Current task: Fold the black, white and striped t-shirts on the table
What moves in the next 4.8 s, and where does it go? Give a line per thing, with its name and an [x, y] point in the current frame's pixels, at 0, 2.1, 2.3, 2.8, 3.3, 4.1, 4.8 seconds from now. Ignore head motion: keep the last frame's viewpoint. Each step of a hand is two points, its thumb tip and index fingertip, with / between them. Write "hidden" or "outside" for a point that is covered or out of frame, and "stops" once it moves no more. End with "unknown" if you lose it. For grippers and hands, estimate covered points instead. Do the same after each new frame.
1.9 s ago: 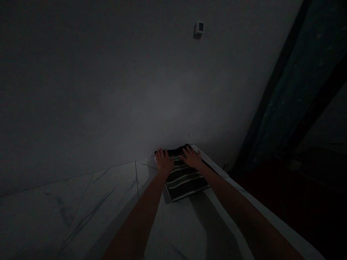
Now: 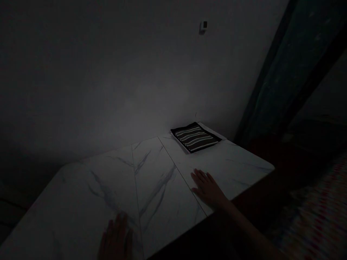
dark striped t-shirt: [194, 138] [194, 138] [194, 138] [196, 140] [181, 159] [131, 235] [114, 237]
black t-shirt: [187, 126] [187, 126] [187, 126] [188, 128] [182, 140] [135, 176] [123, 180]
left hand: [125, 241]/[130, 220] [152, 178]/[152, 172] [175, 150]/[172, 151] unknown
right hand: [193, 188]/[191, 174] [200, 157]/[197, 153] [202, 135]/[202, 132] [201, 139]/[203, 136] [195, 167]/[190, 161] [153, 185]/[148, 178] [134, 201]/[133, 201]

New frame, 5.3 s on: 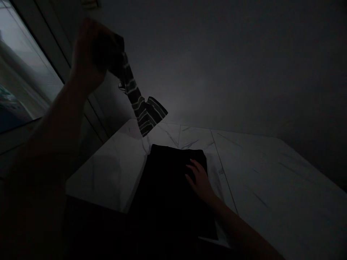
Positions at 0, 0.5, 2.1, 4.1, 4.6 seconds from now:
dark striped t-shirt: [130, 167] [116, 154] [147, 139] stops
right hand: [187, 174]/[186, 164] [194, 167]/[191, 163] [185, 179]/[182, 173] [190, 174]/[188, 167] [194, 170]/[192, 163]

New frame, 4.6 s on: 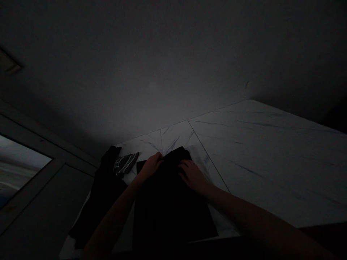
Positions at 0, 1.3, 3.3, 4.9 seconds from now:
black t-shirt: [169, 199] [97, 196] hidden outside
white t-shirt with lettering: hidden [171, 201] hidden [109, 198]
left hand: [161, 161]/[162, 160] [99, 237]/[102, 224] unknown
right hand: [181, 172]/[177, 166] [185, 166]/[184, 159] [166, 204]/[162, 202] unknown

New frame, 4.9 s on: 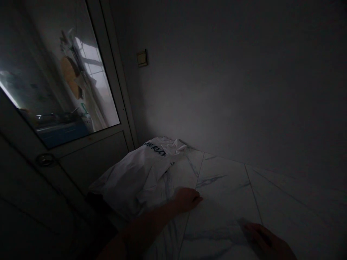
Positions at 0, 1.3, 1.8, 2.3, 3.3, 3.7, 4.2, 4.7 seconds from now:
white t-shirt with lettering: [138, 177] [143, 164] [181, 245] [183, 233] [225, 224] [220, 227] [217, 226] [209, 229]
left hand: [202, 201]/[197, 202] [182, 146]/[184, 142] [204, 215]/[208, 207] [182, 169]/[180, 171] [227, 166]/[225, 164] [234, 174]/[229, 174] [216, 168]/[222, 171] [201, 161]/[198, 161]

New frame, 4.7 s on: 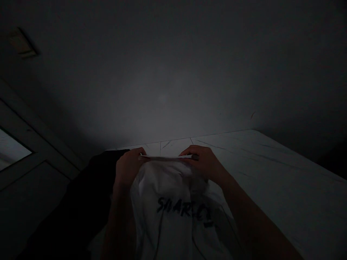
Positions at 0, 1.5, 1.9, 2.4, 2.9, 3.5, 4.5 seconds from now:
white t-shirt with lettering: [176, 215] [180, 214] [179, 216] [177, 212] [182, 206] [182, 221] [180, 242]
left hand: [149, 158]/[146, 159] [156, 167]/[158, 154] [179, 161]/[181, 150] [175, 149]/[175, 153] [154, 137]/[142, 124] [173, 164]/[174, 161] [151, 190]/[160, 184]
right hand: [182, 158]/[179, 158] [197, 139]/[203, 143] [181, 158]/[187, 159] [182, 159]/[185, 154] [191, 148]/[199, 145] [224, 179]/[218, 172] [216, 215]/[215, 216]

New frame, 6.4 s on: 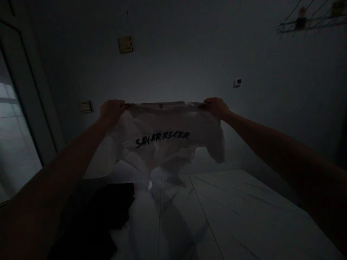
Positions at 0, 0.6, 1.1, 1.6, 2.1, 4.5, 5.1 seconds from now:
white t-shirt with lettering: [163, 148] [161, 165] [172, 204] [178, 206] [177, 208] [188, 238] [184, 235]
left hand: [129, 106]/[125, 111] [134, 137]/[133, 139] [181, 198]/[177, 193] [165, 197]/[174, 193] [169, 201]/[172, 192] unknown
right hand: [199, 103]/[203, 109] [194, 134]/[198, 140] [183, 187]/[182, 187] [194, 195]/[193, 195] [191, 184]/[191, 190] [206, 149]/[216, 153] [198, 181]/[200, 182]

